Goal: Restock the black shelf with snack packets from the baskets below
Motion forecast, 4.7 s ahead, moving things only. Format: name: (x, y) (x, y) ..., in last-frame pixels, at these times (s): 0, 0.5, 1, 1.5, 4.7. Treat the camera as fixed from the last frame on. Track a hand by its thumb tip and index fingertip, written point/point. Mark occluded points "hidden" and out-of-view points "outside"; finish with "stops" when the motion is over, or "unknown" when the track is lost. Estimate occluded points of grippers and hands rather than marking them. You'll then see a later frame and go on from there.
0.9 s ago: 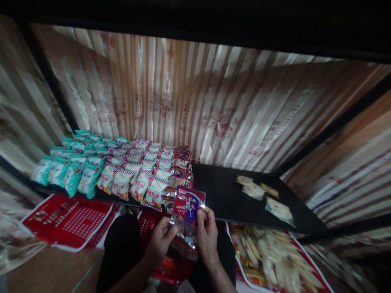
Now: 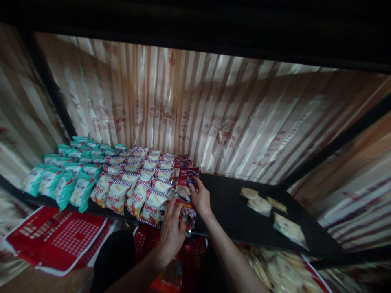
left hand: (179, 220)/(182, 204) (178, 214)/(180, 199) (179, 211)/(182, 197) (186, 210)/(183, 194) (165, 249)/(168, 248)
right hand: (191, 184)/(193, 176) (186, 181)/(185, 176) (184, 181)/(186, 177) (185, 182)/(188, 176) (176, 245)/(176, 247)

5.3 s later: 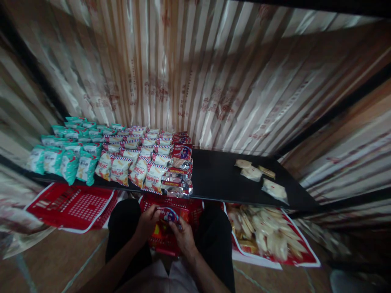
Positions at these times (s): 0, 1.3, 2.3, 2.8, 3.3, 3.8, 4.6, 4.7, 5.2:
dark red and silver snack packet: (167, 217) (184, 172) (181, 164) (179, 163) (179, 163) (179, 163) (178, 161) stops
left hand: (159, 211)/(160, 213) (174, 192)/(172, 181) (173, 185)/(173, 177) (172, 184)/(172, 176) (171, 185)/(172, 177) (170, 184)/(172, 177) (181, 183)/(181, 172) stops
right hand: (171, 221)/(169, 218) (193, 162)/(193, 163) (188, 154)/(189, 148) (186, 154)/(188, 147) (181, 156)/(179, 153) (177, 159)/(181, 152) (176, 156)/(179, 150) (175, 156)/(178, 150) (171, 156)/(173, 149)

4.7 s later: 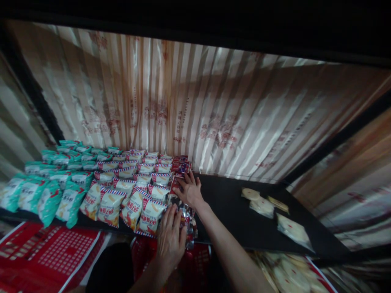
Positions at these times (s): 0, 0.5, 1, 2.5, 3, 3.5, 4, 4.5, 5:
dark red and silver snack packet: (177, 194) (177, 194) (178, 187) (181, 186) (179, 182) stops
left hand: (181, 226)/(181, 211) (183, 225)/(182, 209) (184, 205)/(185, 192) (184, 193)/(184, 184) (183, 192)/(182, 182) (182, 189)/(181, 181) (182, 192)/(183, 181) (183, 192)/(182, 181) (183, 192)/(178, 180)
right hand: (174, 188)/(177, 180) (169, 188)/(172, 178) (181, 177)/(177, 172) (192, 174)/(187, 175) (189, 175)/(185, 173) (188, 173)/(184, 174) (175, 174)/(168, 174) (175, 176)/(171, 178) (184, 164)/(183, 159)

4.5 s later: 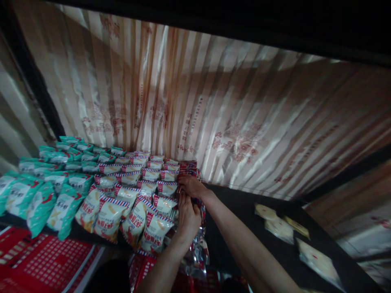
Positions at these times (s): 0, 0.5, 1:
right hand: (183, 186)/(179, 188) (195, 173)/(194, 167) (195, 177)/(194, 178)

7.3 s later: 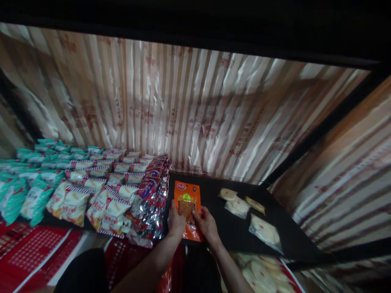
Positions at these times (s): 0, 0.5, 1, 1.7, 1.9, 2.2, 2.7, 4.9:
orange snack stick packet: (187, 209) (186, 195) (182, 180) (181, 177) (180, 176) (181, 175) (182, 176) (175, 178)
left hand: (179, 214)/(173, 201) (181, 201)/(175, 191) (183, 193)/(179, 189) (184, 188)/(179, 185) (184, 187)/(180, 184) (184, 184)/(180, 183) (187, 189)/(183, 186) (125, 276)/(130, 270)
right hand: (195, 211)/(196, 212) (194, 201)/(195, 195) (190, 187)/(190, 182) (188, 183)/(189, 177) (187, 182)/(188, 178) (185, 184)/(185, 180) (189, 186)/(189, 182) outside

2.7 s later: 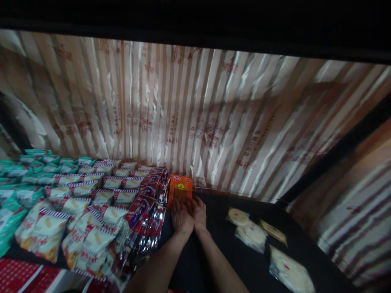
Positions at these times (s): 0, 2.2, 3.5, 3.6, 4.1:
dark red and silver snack packet: hidden outside (127, 239) (125, 238) (124, 223)
left hand: (187, 209)/(182, 204) outside outside/(105, 275) outside/(106, 270) (113, 279)/(119, 245)
right hand: (190, 205)/(190, 199) outside (133, 228)/(142, 216) (132, 224)/(140, 209) (129, 213)/(142, 187)

